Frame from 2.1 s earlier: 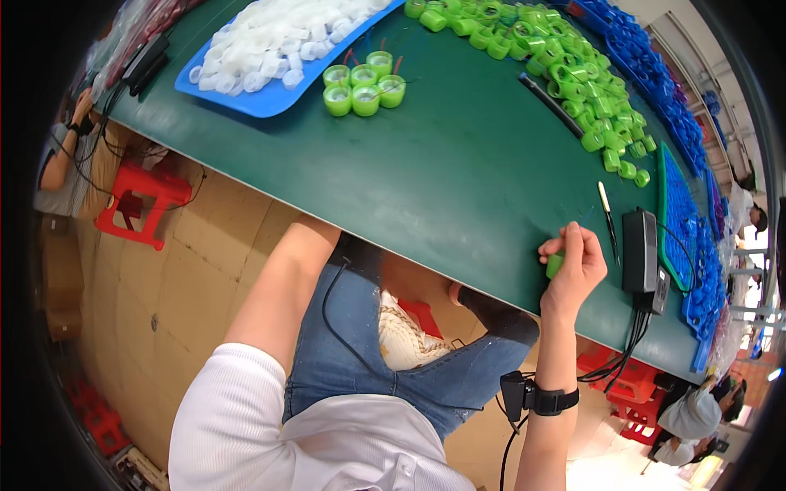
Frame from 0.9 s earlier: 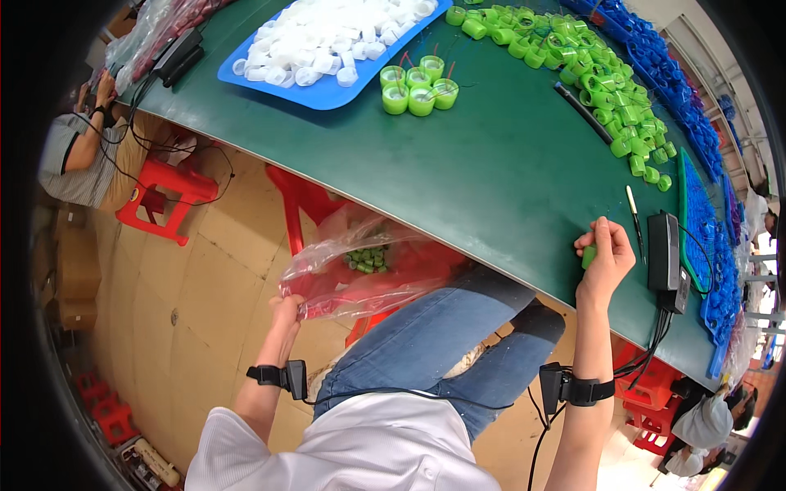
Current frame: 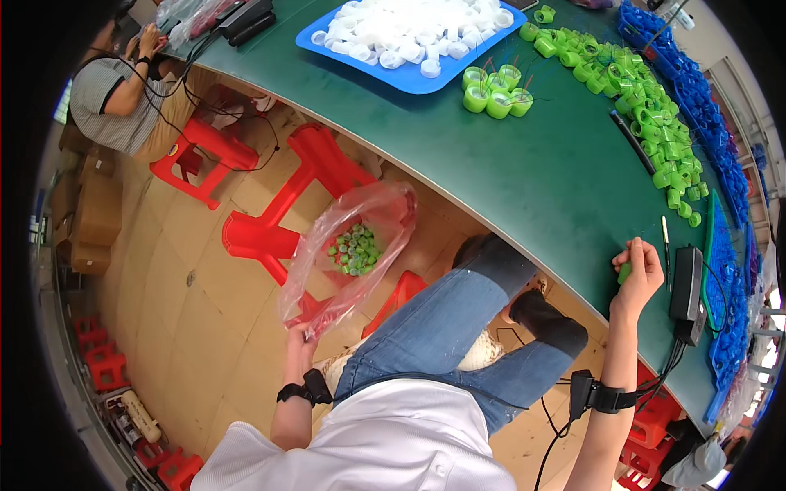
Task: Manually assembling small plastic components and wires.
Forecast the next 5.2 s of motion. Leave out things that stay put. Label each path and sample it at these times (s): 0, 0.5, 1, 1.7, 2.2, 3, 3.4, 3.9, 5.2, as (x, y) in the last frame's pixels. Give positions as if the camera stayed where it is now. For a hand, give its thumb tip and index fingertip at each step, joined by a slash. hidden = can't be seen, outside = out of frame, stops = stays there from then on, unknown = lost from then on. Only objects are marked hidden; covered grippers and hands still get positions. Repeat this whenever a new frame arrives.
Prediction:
green plastic housing with wires: (624, 273) (623, 275) (620, 277) (620, 285) hidden hidden (619, 277) (623, 293) (622, 280)
clear plastic bag of green parts: (350, 255) (356, 244) (357, 245) (338, 213) stops
overturned red plastic stool: (301, 215) (279, 205) stops
left hand: (311, 333)/(311, 326) (316, 281)/(311, 265) (332, 217)/(323, 217) (474, 350)/(476, 348) (521, 336)/(512, 339) (509, 326)/(501, 323) (463, 359)/(460, 349) (480, 325)/(475, 313) (543, 224)/(564, 195)
right hand: (636, 239)/(627, 245) (637, 241)/(627, 246) (632, 242)/(623, 247) (612, 257)/(604, 261) (594, 273)/(597, 273) (601, 272)/(606, 268) (629, 248)/(620, 252) (612, 271)/(609, 273) (649, 256)/(633, 256)

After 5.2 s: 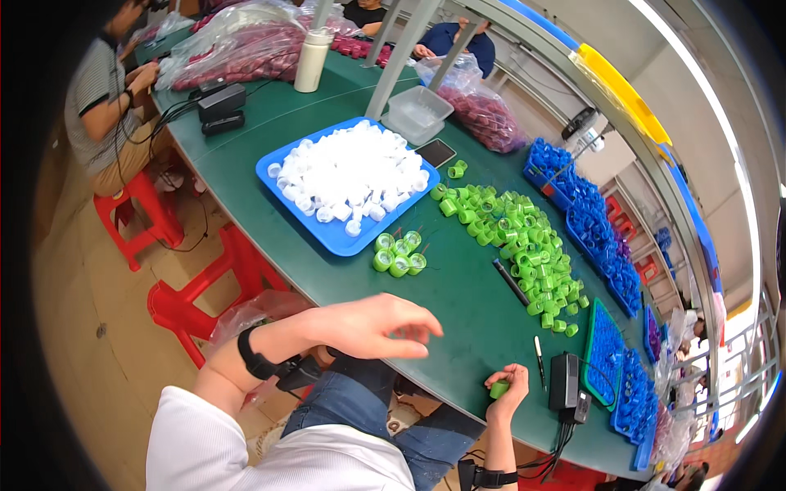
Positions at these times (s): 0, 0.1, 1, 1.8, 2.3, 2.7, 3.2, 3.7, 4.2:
green plastic housing with wires: (499, 389) (499, 388) (478, 397) (496, 373) (489, 370) hidden hidden hidden hidden
white plastic insert cap: hidden hidden hidden hidden hidden (354, 226) (355, 226) (362, 211) (505, 321)
left hand: (421, 360)/(438, 340) (406, 339)/(414, 322) (484, 366)/(483, 363) (518, 353)/(514, 348) (500, 339)/(490, 337) (476, 335)/(472, 331) (349, 233)/(352, 223) (357, 224)/(368, 207) (500, 333)/(515, 310)
right hand: (521, 369)/(508, 370) (519, 368)/(506, 370) (477, 375)/(464, 374) (523, 352)/(518, 339) (496, 342)/(492, 341) (478, 339)/(480, 338) (470, 347)/(470, 346) (476, 346)/(475, 344) (515, 334)/(523, 329)

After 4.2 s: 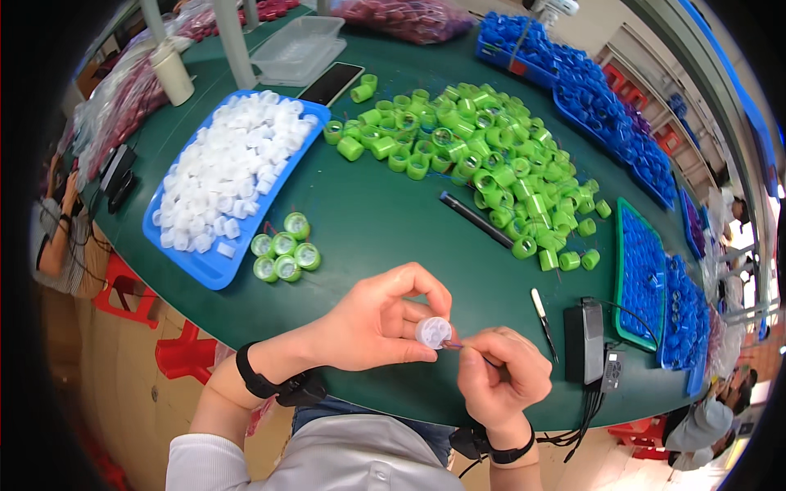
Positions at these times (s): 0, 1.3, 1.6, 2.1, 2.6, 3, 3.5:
left hand: (429, 354)/(448, 313) (426, 344)/(446, 312) (427, 344)/(445, 310) (425, 338)/(443, 309) (422, 341)/(443, 312) stops
right hand: (460, 347)/(467, 343) (460, 337)/(466, 322) (459, 336)/(465, 323) (464, 336)/(462, 327) (456, 334)/(460, 329) stops

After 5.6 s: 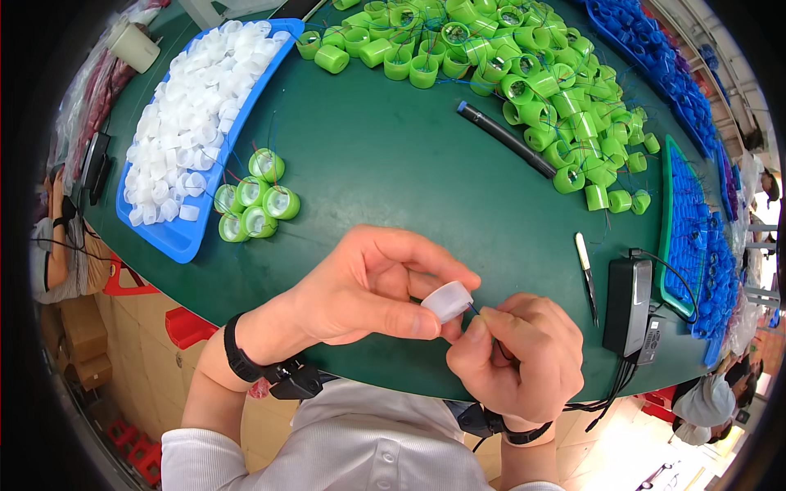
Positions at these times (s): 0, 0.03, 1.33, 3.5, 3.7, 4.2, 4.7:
green plastic housing with wires: hidden hidden hidden (470, 256) (475, 264) (500, 273) (484, 288)
white plastic insert cap: (447, 302) (447, 301) (448, 306) (420, 239) (418, 241) (413, 239) (422, 249)
left hand: (430, 335)/(462, 281) (431, 335)/(462, 281) (431, 338)/(466, 284) (416, 252)/(428, 226) (413, 254)/(426, 229) (407, 253)/(421, 221) (408, 262)/(430, 234)
right hand: (471, 312)/(485, 315) (470, 312)/(484, 314) (468, 312)/(477, 313) (456, 275)/(466, 235) (450, 260)/(453, 249) (469, 256)/(472, 252) (461, 262)/(462, 261)

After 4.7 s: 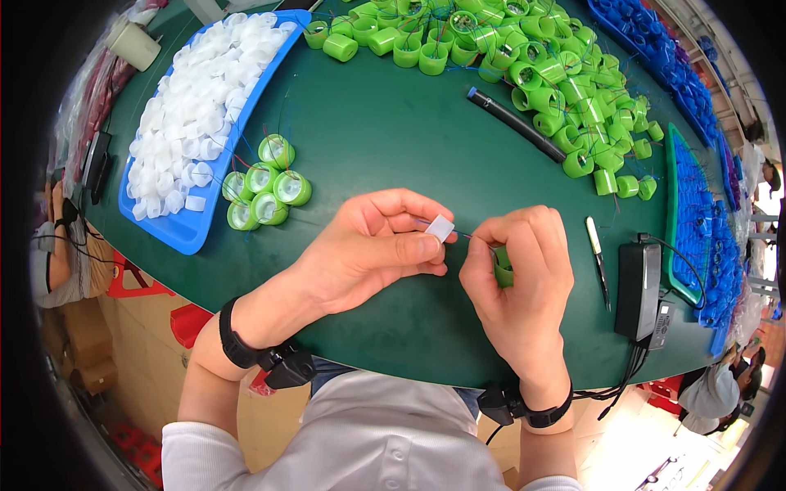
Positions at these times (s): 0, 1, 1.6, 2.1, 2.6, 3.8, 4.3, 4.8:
green plastic housing with wires: (504, 268) (503, 277) (489, 278) (502, 276) (503, 276) (508, 274) (486, 246) (449, 232)
white plastic insert cap: (440, 230) (450, 243) (448, 248) (448, 237) (449, 242) (454, 246) (445, 243) (444, 246)
left hand: (427, 243)/(446, 215) (430, 249)/(457, 230) (433, 262)/(454, 231) (429, 243)/(457, 220) (434, 254)/(456, 228) (435, 263)/(457, 229) (446, 275)/(461, 215) (443, 263)/(447, 233)
right hand: (479, 243)/(482, 240) (468, 249)/(483, 248) (460, 256)/(472, 252) (469, 252)/(483, 247) (469, 258)/(481, 255) (470, 258)/(482, 248) (463, 267)/(483, 240) (469, 241)/(477, 241)

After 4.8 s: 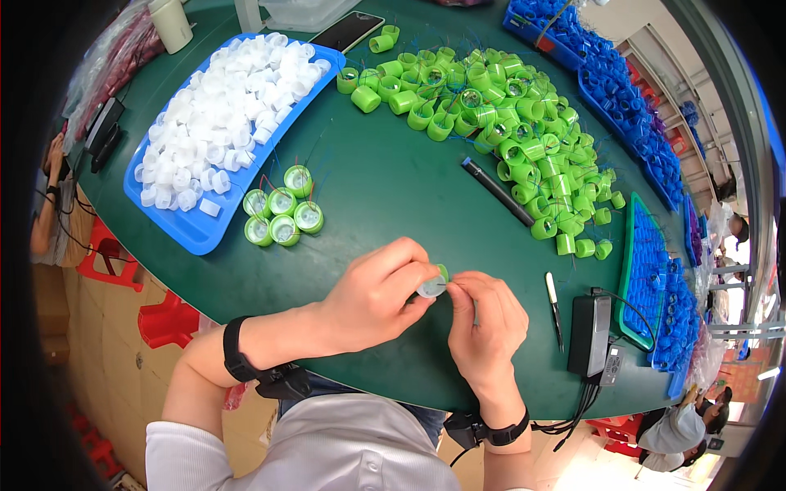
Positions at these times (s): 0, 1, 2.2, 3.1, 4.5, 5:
green plastic housing with wires: (436, 275) (423, 304) (403, 290) (421, 312) (428, 295) (429, 295)
white plastic insert cap: (430, 286) (447, 322) (432, 299) (446, 328) (446, 308) (440, 307)
left hand: (427, 299)/(435, 276) (429, 324)/(427, 286) (427, 319)/(432, 277) (426, 356)/(455, 305) (430, 289)/(451, 286) (430, 276)/(445, 286)
right hand: (451, 284)/(458, 284) (454, 304)/(464, 298) (477, 315)/(482, 308) (457, 323)/(470, 311) (451, 308)/(464, 293) (455, 306)/(463, 298)

